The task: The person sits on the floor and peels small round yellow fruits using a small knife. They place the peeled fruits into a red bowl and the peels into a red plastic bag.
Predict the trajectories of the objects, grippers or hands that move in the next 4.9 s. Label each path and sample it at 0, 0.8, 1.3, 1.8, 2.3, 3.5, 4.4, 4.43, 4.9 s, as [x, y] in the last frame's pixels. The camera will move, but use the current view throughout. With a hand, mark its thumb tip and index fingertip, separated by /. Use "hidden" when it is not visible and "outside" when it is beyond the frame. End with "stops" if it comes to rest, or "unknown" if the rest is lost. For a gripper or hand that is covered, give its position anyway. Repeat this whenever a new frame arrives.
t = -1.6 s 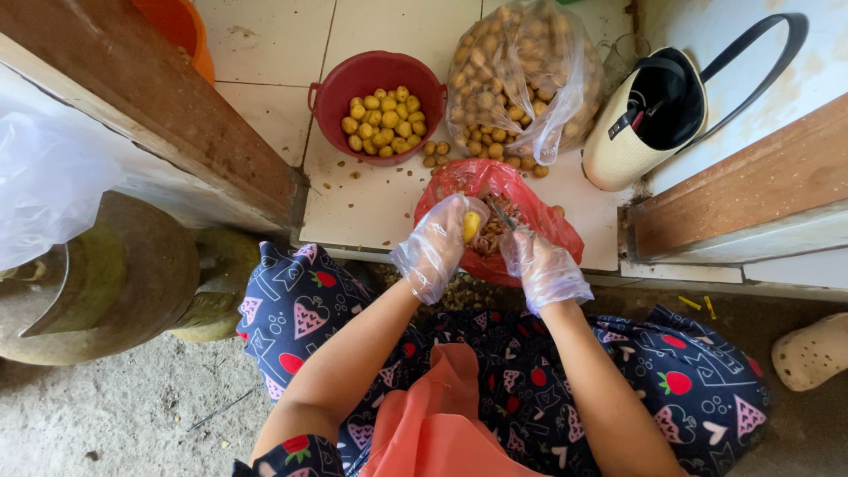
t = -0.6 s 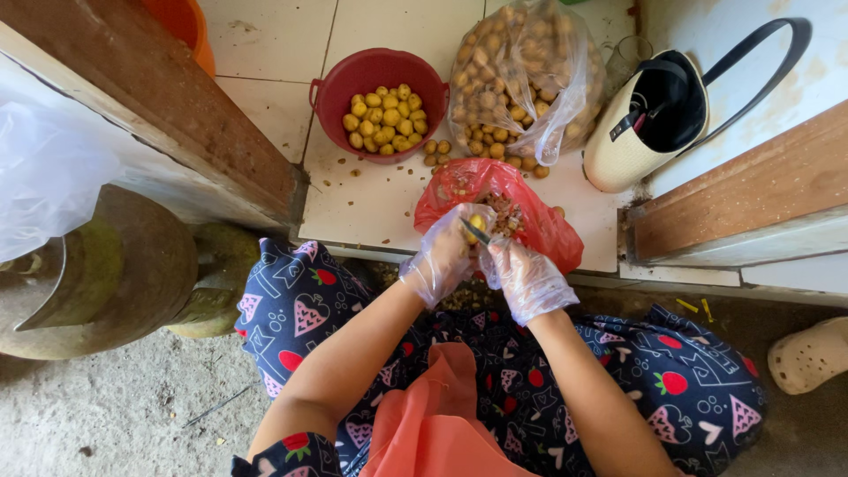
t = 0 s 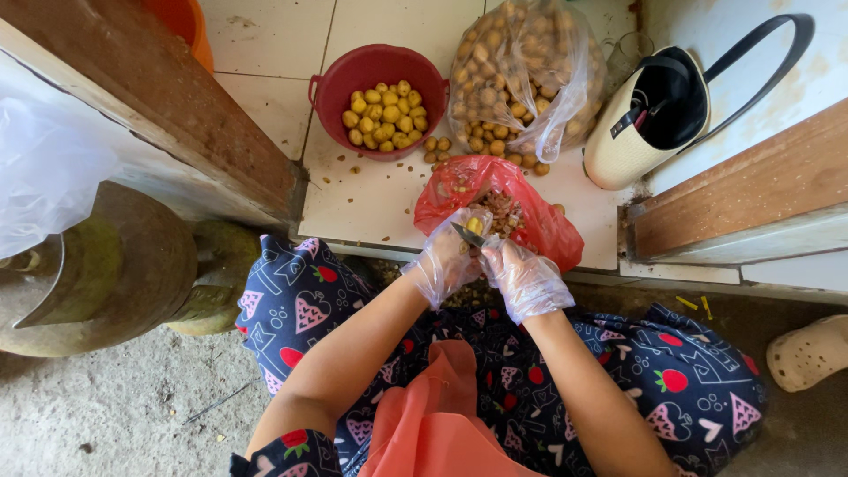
small knife: [474, 240] [488, 233] [489, 233] [495, 227] [490, 230] [488, 235] [488, 228] [487, 228] [477, 239]
left hand: [468, 208]/[486, 219] [472, 255]/[472, 214] [476, 224]/[481, 199] [462, 196]/[481, 203] [467, 209]/[493, 216] [491, 233]/[483, 214] [459, 206]/[474, 220] [459, 205]/[476, 221] [465, 200]/[483, 217]
right hand: [487, 252]/[503, 254] [500, 243]/[508, 247] [500, 245]/[505, 247] [510, 239]/[509, 244] [503, 239]/[506, 247] [500, 246]/[503, 252] [502, 241]/[507, 245] [501, 242]/[506, 246] [490, 251]/[496, 251]

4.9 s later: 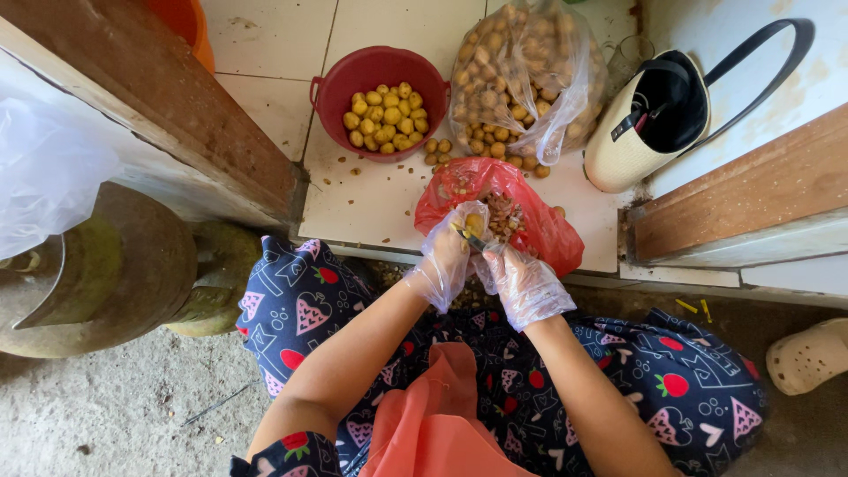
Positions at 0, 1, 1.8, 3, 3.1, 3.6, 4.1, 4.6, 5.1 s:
small knife: [476, 242] [482, 235] [486, 232] [494, 228] [490, 233] [481, 239] [485, 239] [483, 234] [506, 225]
left hand: [465, 203]/[483, 220] [467, 237]/[480, 207] [461, 199]/[486, 213] [468, 209]/[492, 218] [464, 202]/[490, 208] [464, 207]/[484, 213] stops
right hand: [489, 254]/[495, 254] [493, 248]/[499, 249] [497, 245]/[505, 247] [506, 240]/[513, 250] [502, 247]/[507, 251] [495, 251]/[500, 249] [496, 251]/[502, 252] [499, 248]/[502, 250] [520, 237]/[518, 242]

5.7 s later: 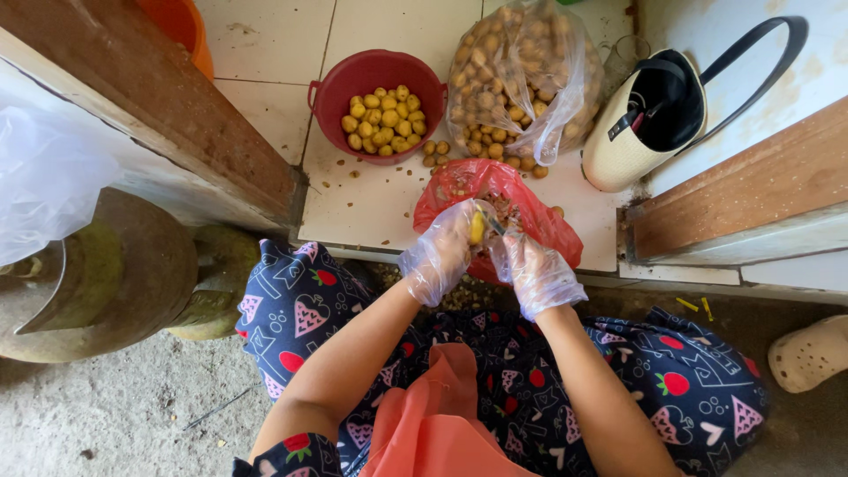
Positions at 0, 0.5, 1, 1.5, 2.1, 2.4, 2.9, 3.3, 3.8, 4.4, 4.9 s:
small knife: [496, 227] [489, 229] [488, 230] [480, 239] [500, 221] [481, 230] [489, 225] [492, 221] [478, 234] [476, 236] [504, 226]
left hand: [471, 230]/[473, 207] [479, 218]/[476, 201] [461, 208]/[486, 219] [471, 229]/[470, 207] [452, 201]/[473, 208] [471, 250]/[457, 199] [459, 198]/[482, 207] [465, 226]/[456, 190] [460, 198]/[485, 211] stops
right hand: [508, 239]/[511, 248] [503, 242]/[507, 249] [500, 240]/[503, 248] [493, 250]/[497, 249] [511, 234]/[511, 239] [494, 241]/[501, 244] [504, 238]/[506, 243] [506, 236]/[506, 241] [494, 246]/[497, 250] [491, 250]/[498, 253] [513, 236]/[517, 243]

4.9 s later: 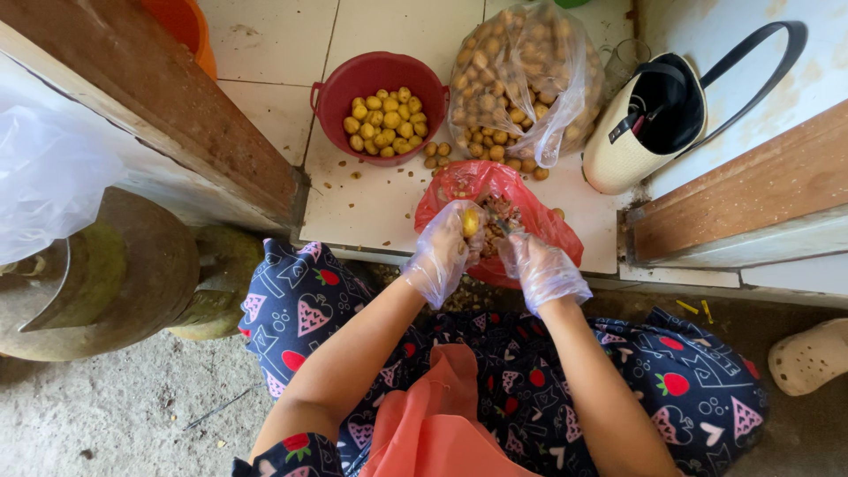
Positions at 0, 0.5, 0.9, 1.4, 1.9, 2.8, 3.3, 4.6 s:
small knife: [504, 227] [483, 234] [501, 224] [501, 227] [483, 235] [492, 229] [488, 232] [510, 223]
left hand: [464, 203]/[484, 211] [465, 241]/[472, 208] [467, 240]/[484, 207] [460, 242]/[460, 206] [473, 216]/[487, 223] [473, 244]/[487, 209] [470, 212]/[487, 214] [467, 210]/[477, 199]
right hand: [513, 237]/[516, 243] [497, 249]/[503, 251] [514, 237]/[512, 245] [514, 237]/[514, 241] [497, 249]/[502, 251] [505, 239]/[509, 249] [500, 246]/[506, 248] [522, 233]/[523, 234]

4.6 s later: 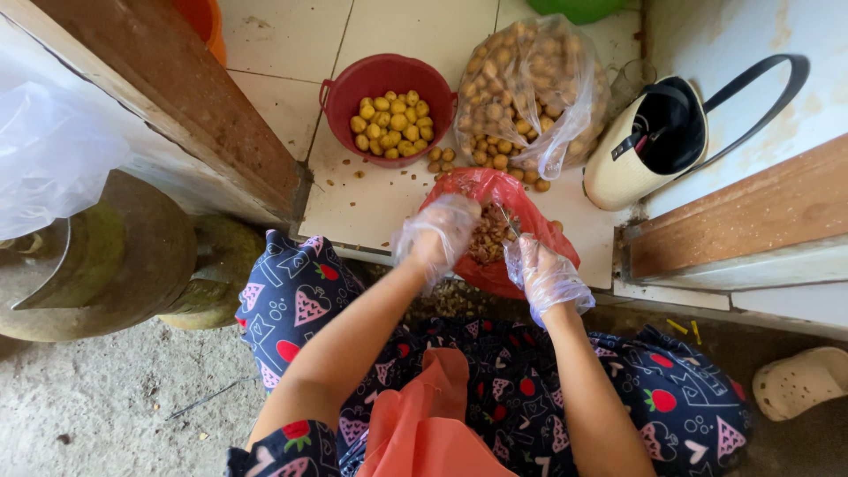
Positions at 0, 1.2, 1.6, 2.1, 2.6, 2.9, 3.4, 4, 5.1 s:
small knife: [513, 229] [508, 236] [506, 235] [507, 235] [508, 240] [508, 240] [510, 248] [515, 239] [511, 252]
red plastic bowl with handles: [388, 110] [388, 110] [402, 107] [409, 102] [410, 111] [413, 113] [402, 112] stops
left hand: [471, 214]/[482, 204] [374, 114]/[376, 126] [391, 103]/[392, 104] [390, 71]/[391, 79] [389, 68]/[391, 71] [386, 58]/[390, 61] [474, 93]/[476, 93] [484, 127]/[488, 126] [536, 92]/[535, 108]
right hand: [524, 240]/[525, 242] [515, 242]/[514, 260] [513, 239]/[516, 254] [517, 243]/[516, 256] [520, 249]/[524, 259] [520, 250]/[523, 263] [521, 257]/[519, 270] [526, 243]/[522, 265] [524, 256]/[522, 278]

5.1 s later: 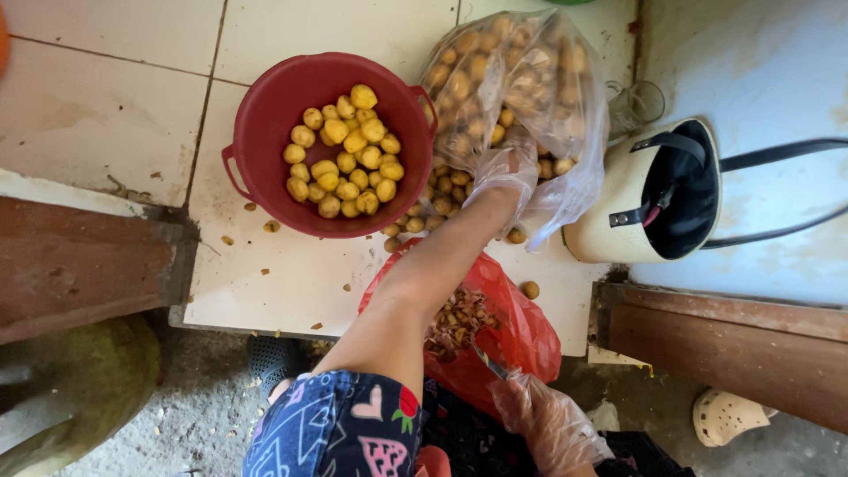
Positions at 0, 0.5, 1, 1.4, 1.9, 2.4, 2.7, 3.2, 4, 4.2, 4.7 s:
small knife: [493, 366] [493, 364] [487, 356] [486, 350] [506, 347] [530, 391] [534, 399] [498, 384] [518, 377] [512, 383] [468, 393]
small round brown-skinned fruit: hidden hidden hidden hidden [455, 180] [498, 386] [474, 364] [455, 374] [463, 380] [466, 363] [473, 340]
left hand: [529, 136]/[522, 146] [474, 117]/[474, 143] [480, 183]/[482, 166] [481, 130]/[480, 127] [432, 150]/[453, 161] [483, 378]/[491, 376] [473, 344]/[488, 349] [453, 352]/[469, 367] [453, 368]/[482, 375] [443, 346]/[469, 359] [451, 343]/[459, 331]
right hand: [512, 382]/[505, 401] [508, 378]/[499, 387] [503, 370]/[496, 378] [504, 374]/[499, 374] [532, 355]/[530, 348] [568, 410]/[554, 410] [563, 437]/[551, 426] [518, 413]/[514, 404] [535, 406]/[524, 396] [518, 414]/[514, 403] [489, 423]/[497, 408]

